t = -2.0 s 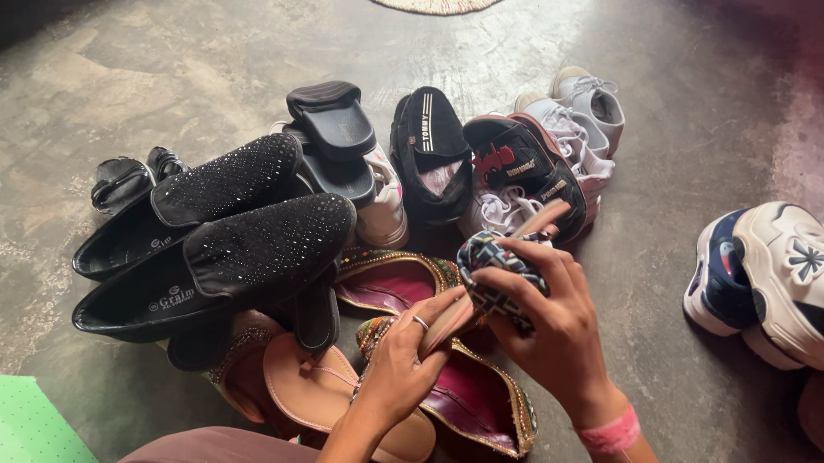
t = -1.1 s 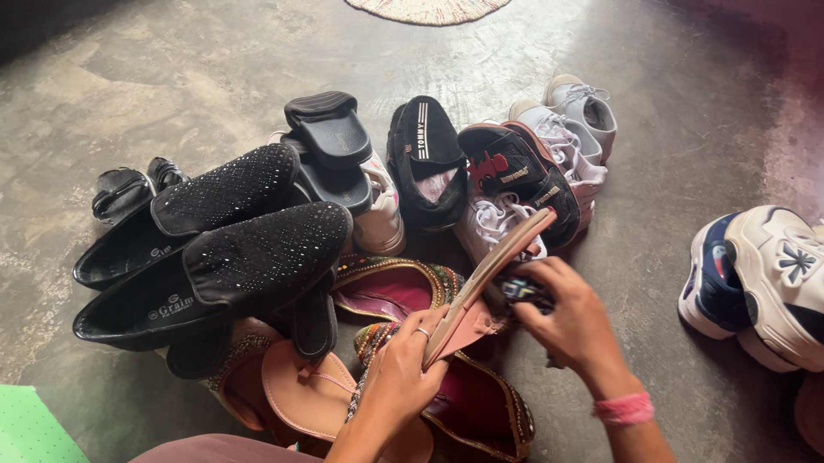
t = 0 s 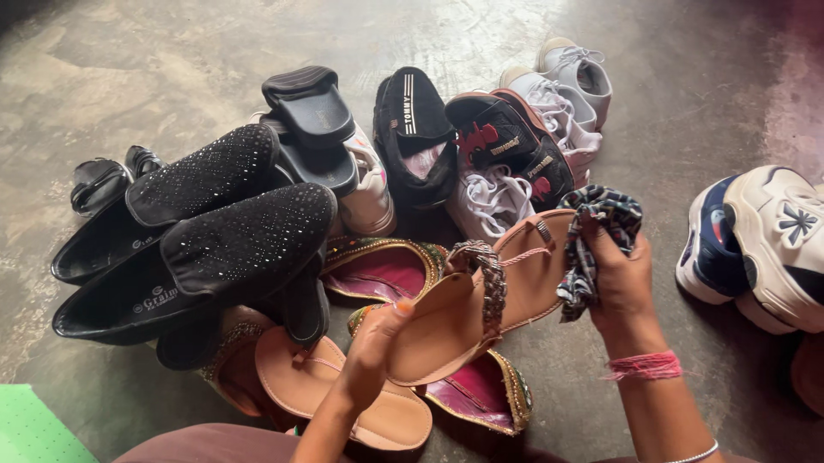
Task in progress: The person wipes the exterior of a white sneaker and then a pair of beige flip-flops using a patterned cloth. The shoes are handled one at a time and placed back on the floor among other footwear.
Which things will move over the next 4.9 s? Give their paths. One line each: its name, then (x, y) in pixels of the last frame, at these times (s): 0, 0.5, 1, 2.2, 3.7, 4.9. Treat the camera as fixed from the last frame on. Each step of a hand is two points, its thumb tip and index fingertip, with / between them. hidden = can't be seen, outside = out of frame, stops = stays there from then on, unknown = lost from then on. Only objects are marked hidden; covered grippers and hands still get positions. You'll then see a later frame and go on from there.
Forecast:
beige flip-flop with braided strap: (484, 296) (472, 299) (469, 269) (454, 266) (439, 256) (464, 262)
patterned cloth: (595, 239) (574, 255) (567, 263) (565, 255) (458, 284) (517, 250)
left hand: (407, 306)/(437, 321) (356, 295)/(436, 303) (365, 292)/(429, 268) (339, 277)/(402, 270) (351, 280)/(408, 272) (383, 280)/(429, 284)
right hand: (591, 218)/(588, 211) (572, 226)/(560, 224) (560, 243)/(550, 233) (567, 232)/(569, 219) (434, 319)/(435, 265) (513, 273)/(502, 225)

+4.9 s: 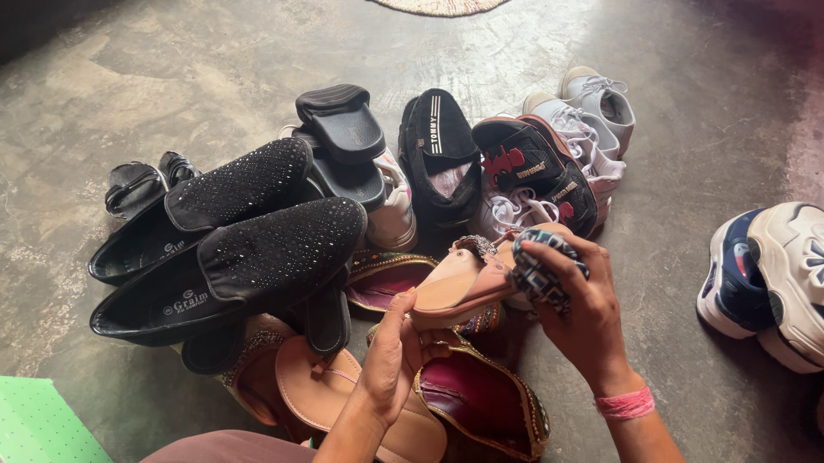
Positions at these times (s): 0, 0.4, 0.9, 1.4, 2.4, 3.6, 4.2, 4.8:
beige flip-flop with braided strap: (487, 277) (492, 276) (495, 281) (494, 280) (487, 306) (470, 264) (472, 271) (473, 261)
patterned cloth: (541, 268) (562, 255) (636, 250) (580, 259) (510, 277) (511, 283) (518, 279) (484, 293)
left hand: (407, 291)/(450, 297) (432, 302)/(462, 302) (445, 317)/(452, 310) (454, 327)/(448, 305) (444, 342)/(460, 290) (427, 306)/(429, 285) (440, 306)/(435, 287) (440, 309)/(431, 288)
right hand: (535, 290)/(528, 242) (543, 264)/(563, 219) (613, 240)/(655, 207) (553, 258)/(593, 224) (502, 298)/(507, 241) (514, 308)/(488, 257) (522, 298)/(508, 251) (482, 321)/(465, 287)

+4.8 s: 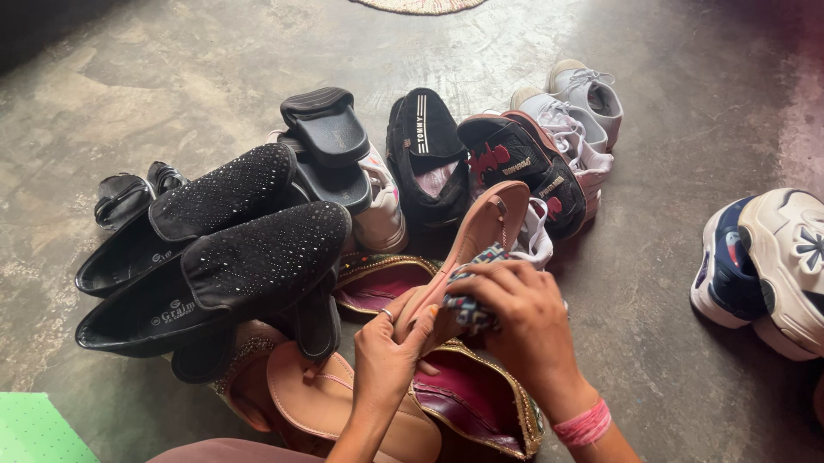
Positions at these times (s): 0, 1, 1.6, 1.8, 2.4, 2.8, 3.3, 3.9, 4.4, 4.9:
patterned cloth: (474, 293) (478, 299) (470, 307) (468, 308) (570, 264) (466, 295) (443, 337) (493, 299) (466, 303) (452, 326)
left hand: (431, 310)/(424, 289) (438, 312)/(429, 288) (434, 311)/(421, 286) (431, 313)/(420, 290) (434, 307)/(422, 289) (428, 311)/(418, 288) (416, 315)/(407, 292) (435, 314)/(422, 288) (430, 310)/(415, 285) (420, 309)/(406, 287)
right hand: (473, 321)/(455, 288) (482, 315)/(465, 282) (464, 331)/(455, 291) (463, 333)/(451, 296) (548, 275)/(559, 233) (459, 335)/(445, 279) (446, 366)/(423, 318) (494, 317)/(484, 263) (466, 335)/(448, 290) (458, 350)/(439, 311)

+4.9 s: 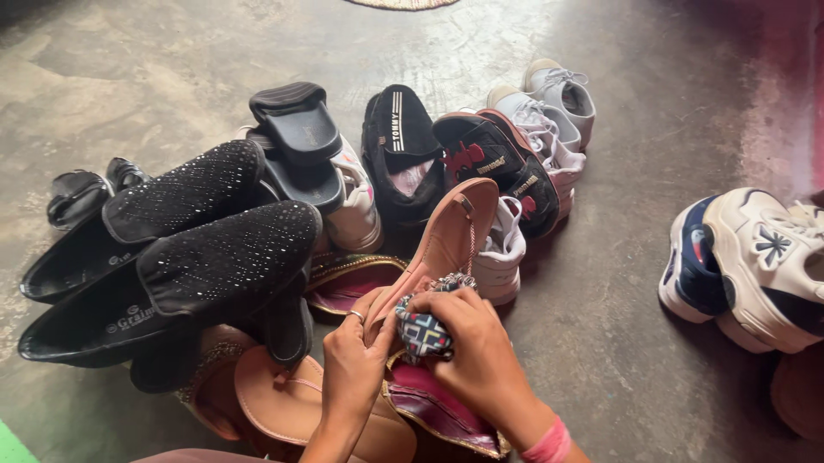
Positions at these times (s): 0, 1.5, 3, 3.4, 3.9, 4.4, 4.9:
beige flip-flop with braided strap: (435, 260) (598, 283) (661, 277) (681, 282) stops
beige flip-flop with braided strap: (312, 409) (312, 409) (312, 409) (312, 409) (330, 416) (413, 415) (462, 329)
patterned cloth: (425, 328) (685, 239) (593, 287) (671, 289) (581, 288) stops
left hand: (393, 311)/(380, 288) (417, 319)/(440, 317) (429, 338)/(438, 329) (395, 370)/(384, 348) (354, 368)/(363, 331) (389, 379)/(399, 375) (434, 372)/(436, 293)
right hand: (431, 352)/(411, 313) (637, 266)/(707, 230) (608, 303)/(583, 264) (663, 314)/(658, 251) (579, 308)/(568, 253) stops

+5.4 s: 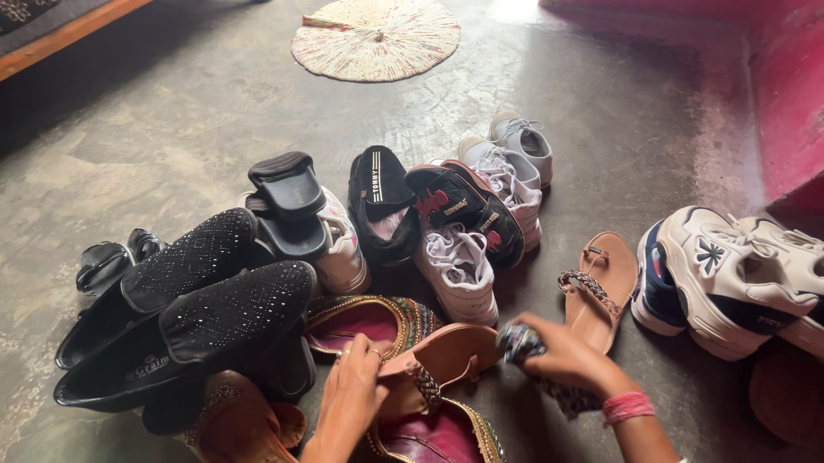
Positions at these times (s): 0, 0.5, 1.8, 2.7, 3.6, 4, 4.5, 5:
beige flip-flop with braided strap: (422, 373) (403, 331) (437, 337) (441, 335) (420, 324) (426, 323) (426, 321) (425, 332)
patterned cloth: (525, 347) (495, 405) (470, 286) (518, 270) (435, 300) (488, 267) (477, 269) (493, 277)
left hand: (387, 393)/(387, 344) (351, 343)/(359, 329) (434, 372)/(422, 335) (433, 366)/(423, 338) (417, 359)/(408, 328) stops
right hand: (525, 363)/(511, 326) (483, 429)/(494, 377) (469, 312)/(477, 263) (517, 292)/(505, 248) (451, 325)/(424, 307) (492, 298)/(468, 272) (481, 302)/(458, 271) (494, 307)/(474, 269)

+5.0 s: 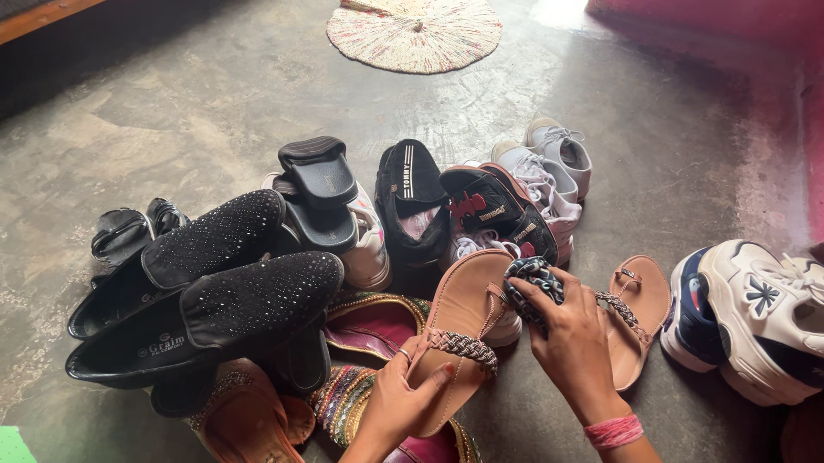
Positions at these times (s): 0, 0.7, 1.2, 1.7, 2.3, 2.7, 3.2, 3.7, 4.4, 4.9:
beige flip-flop with braided strap: (458, 340) (456, 339) (461, 339) (464, 337) (461, 335) (461, 320) (463, 317) (462, 321) (472, 328) (477, 329)
patterned cloth: (533, 288) (551, 299) (514, 329) (517, 323) (513, 332) (519, 322) (556, 303) (528, 294) (556, 279) (566, 286)
left hand: (448, 370)/(432, 337) (396, 337)/(453, 349) (401, 336)/(461, 347) (414, 342)/(460, 355) (406, 335)/(453, 342) (432, 352)/(431, 316) (432, 365)/(431, 312) (436, 374)/(438, 312) (443, 380)/(448, 319) (442, 386)/(449, 323)
right hand: (531, 320)/(514, 278) (545, 332)/(532, 293) (511, 364)/(495, 303) (512, 359)/(502, 293) (509, 366)/(497, 297) (514, 354)/(503, 291) (547, 336)/(542, 285) (522, 321)/(506, 285) (559, 306)/(547, 255) (571, 311)/(559, 263)

